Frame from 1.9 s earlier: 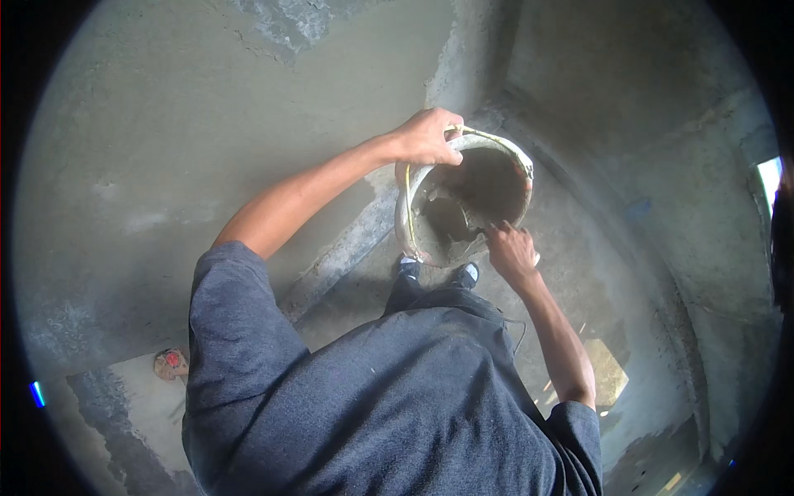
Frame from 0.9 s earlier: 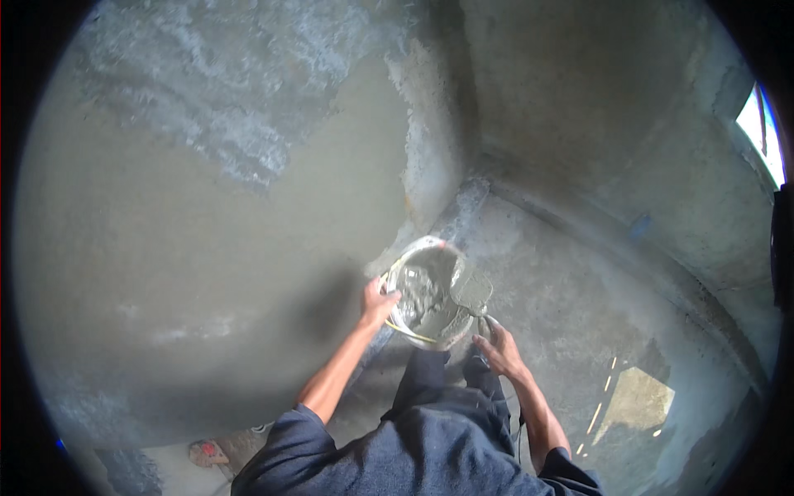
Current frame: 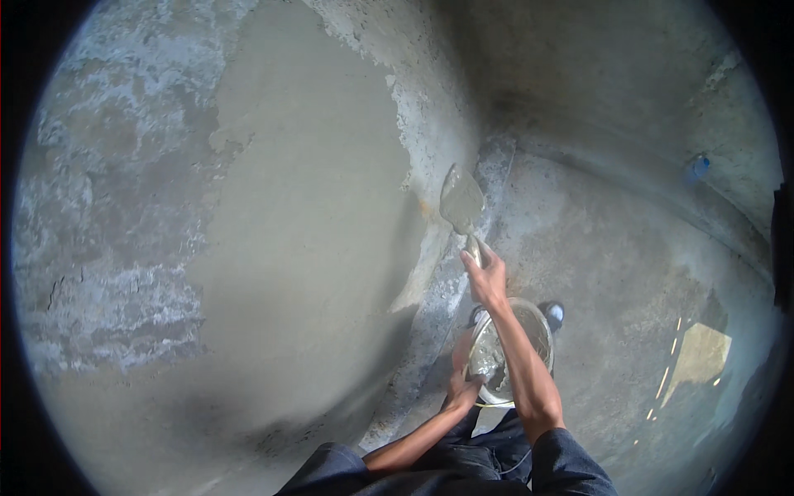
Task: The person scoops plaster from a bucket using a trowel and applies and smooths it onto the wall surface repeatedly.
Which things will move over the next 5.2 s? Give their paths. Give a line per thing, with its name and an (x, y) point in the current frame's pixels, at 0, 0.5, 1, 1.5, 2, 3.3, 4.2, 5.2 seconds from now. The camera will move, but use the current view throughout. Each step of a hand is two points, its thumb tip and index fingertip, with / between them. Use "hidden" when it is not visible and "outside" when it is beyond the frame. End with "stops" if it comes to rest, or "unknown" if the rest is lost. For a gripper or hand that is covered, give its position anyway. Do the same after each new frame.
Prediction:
plaster bucket with yellow handle: (506, 352) (491, 336) (495, 335) (497, 340) (502, 339) (496, 347) stops
pointed trowel with wooden handle: (464, 215) (442, 204) (403, 216) (396, 181) (415, 170) (403, 172) (405, 167) (358, 231)
left hand: (481, 375)/(469, 368) (471, 364)/(460, 358) (472, 365)/(461, 359) (474, 370)/(464, 363) (477, 367)/(463, 363) (479, 373)/(465, 368) (481, 373)/(467, 366) (464, 377)/(458, 370)
right hand: (461, 255)/(470, 239) (436, 239)/(452, 228) (404, 263)/(420, 232) (399, 231)/(416, 202) (400, 220)/(412, 207) (392, 220)/(398, 206) (390, 217)/(393, 207) (347, 286)/(360, 261)

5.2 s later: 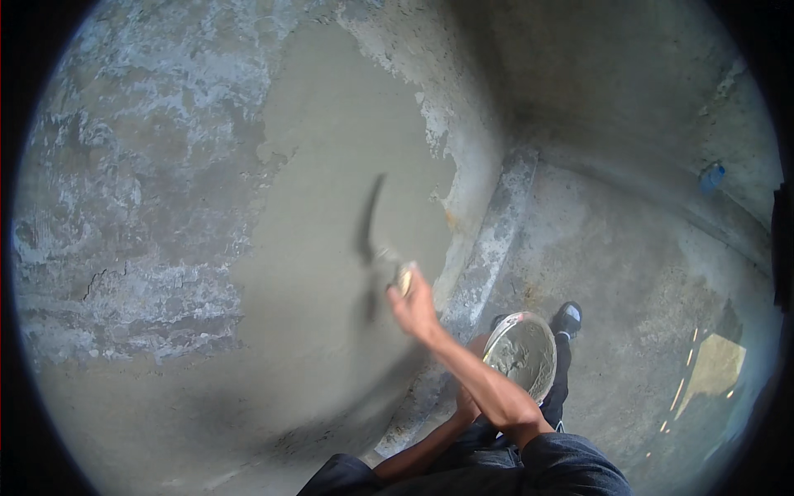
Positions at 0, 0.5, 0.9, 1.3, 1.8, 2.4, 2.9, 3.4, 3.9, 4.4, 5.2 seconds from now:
plaster bucket with yellow handle: (517, 357) (514, 358) (511, 362) (510, 360) (508, 358) (510, 363) (510, 358) (517, 358) (522, 333) (501, 349) (523, 426)
pointed trowel with wooden handle: (393, 241) (371, 264) (387, 203) (427, 208) (428, 200) (443, 206) (435, 190) (442, 185) (408, 211) (471, 315) (614, 397)
left hand: (483, 383)/(478, 377) (490, 390)/(483, 376) (492, 381)/(479, 373) (489, 376)/(478, 369) (489, 379)/(477, 372) (491, 382)/(478, 373) (492, 377)/(478, 369) (495, 373)/(482, 364) (487, 353)/(479, 335) (491, 329)/(484, 309) (488, 395)/(479, 381)
right hand: (382, 288)/(394, 267) (392, 307)/(398, 287) (397, 252)/(413, 229) (419, 249)/(432, 232) (428, 248)/(441, 223) (435, 244)/(440, 234) (422, 240)/(430, 219) (419, 236)/(427, 218) (382, 268)/(394, 250) (494, 397)/(502, 363) (637, 432)/(646, 420)

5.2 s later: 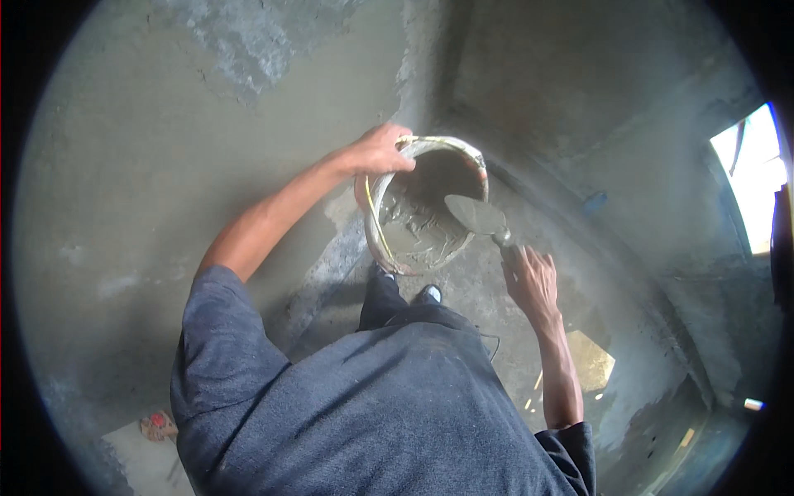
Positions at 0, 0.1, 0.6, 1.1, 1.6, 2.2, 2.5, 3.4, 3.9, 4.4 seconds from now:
plaster bucket with yellow handle: (423, 205) (424, 204) (422, 207) (415, 215) (395, 217) (386, 249) (389, 248) (395, 249) (392, 248) (387, 265)
pointed trowel with wooden handle: (485, 222) (473, 232) (441, 221) (417, 245) (462, 233) (411, 177) (391, 145) (371, 151) (357, 136) (342, 154)
left hand: (407, 162)/(403, 156) (408, 162)/(404, 155) (414, 166)/(410, 157) (411, 173)/(405, 164) (369, 208)/(360, 190) (362, 253)/(357, 240) (362, 258)/(357, 254) (371, 261)/(361, 256) (366, 257)/(359, 256) (363, 276)/(347, 261)
right hand: (508, 263)/(513, 250) (506, 253)/(506, 238) (466, 223)/(462, 216) (454, 259)/(445, 246) (470, 266)/(469, 267) (408, 201)/(412, 199) (388, 165)/(392, 167) (357, 166)/(370, 163) (353, 156)/(366, 151) (333, 171)/(346, 170)

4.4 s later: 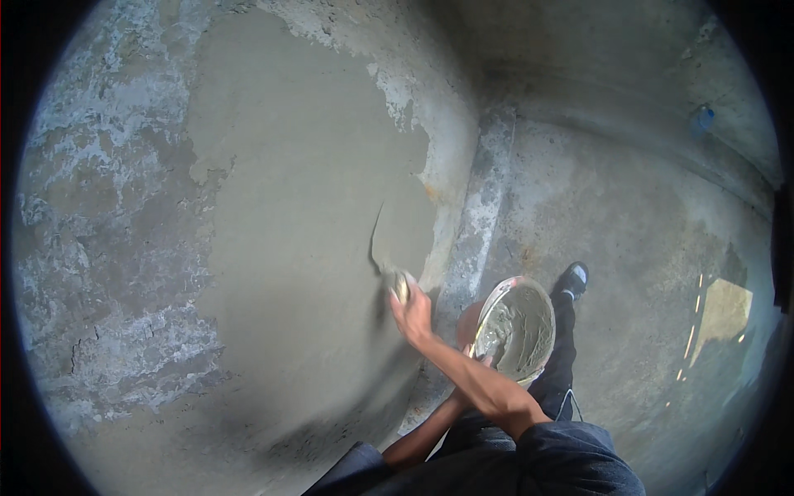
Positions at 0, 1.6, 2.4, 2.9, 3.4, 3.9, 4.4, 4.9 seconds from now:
pointed trowel with wooden handle: (393, 252) (419, 218) (374, 243) (424, 215) (413, 213) (390, 201) (288, 232) (248, 221)
left hand: (487, 358)/(464, 344) (492, 352)/(483, 344) (489, 362)/(470, 347) (490, 355)/(475, 349) (490, 355)/(478, 350) (489, 355)/(477, 348) (487, 354)/(476, 345) (495, 343)/(471, 326)
right hand: (394, 285)/(410, 268) (409, 259)/(412, 253) (377, 295)/(384, 278) (412, 247)/(415, 247) (398, 250)/(399, 245) (383, 250)/(389, 236) (344, 273)/(349, 240) (310, 282)/(317, 242)

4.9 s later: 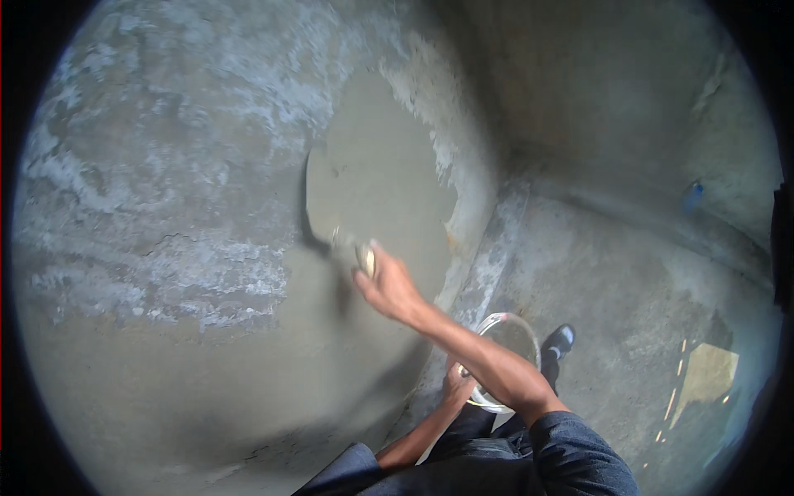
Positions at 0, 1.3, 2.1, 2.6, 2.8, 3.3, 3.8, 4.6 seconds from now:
plaster bucket with yellow handle: (499, 362) (519, 366) (525, 401) (525, 396) (513, 401) (494, 363) (494, 362) (505, 374)
pointed trowel with wooden handle: (334, 217) (656, 343) (539, 364) (512, 386) (521, 393) (587, 358) (529, 301) (460, 253)
left hand: (485, 370)/(466, 356) (489, 345)/(481, 326) (486, 363)/(480, 353) (494, 355)/(487, 348) (485, 360)/(481, 352) (457, 359)/(445, 337) (467, 373)/(454, 361) (487, 392)/(476, 387)
right hand: (367, 271)/(377, 246) (647, 398)/(659, 382) (583, 359)/(573, 346) (553, 380)/(543, 368) (557, 407)/(555, 384) (599, 400)/(600, 378) (538, 337)/(541, 324) (455, 278)/(465, 264)

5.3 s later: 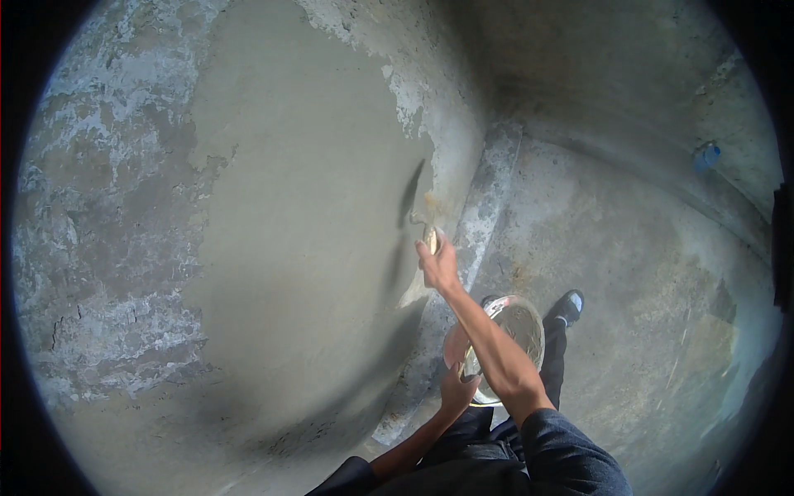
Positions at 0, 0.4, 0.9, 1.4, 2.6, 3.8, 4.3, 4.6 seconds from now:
pointed trowel with wooden handle: (428, 207) (440, 217) (433, 218) (428, 221) (433, 223) (357, 224) (393, 217) (375, 260)
right hand: (419, 242)/(426, 230) (426, 251)/(434, 239) (417, 254)/(429, 240) (416, 260)/(431, 242) (419, 258)/(432, 245) (372, 273)/(390, 240) (390, 264)/(407, 244) (385, 298)/(393, 279)

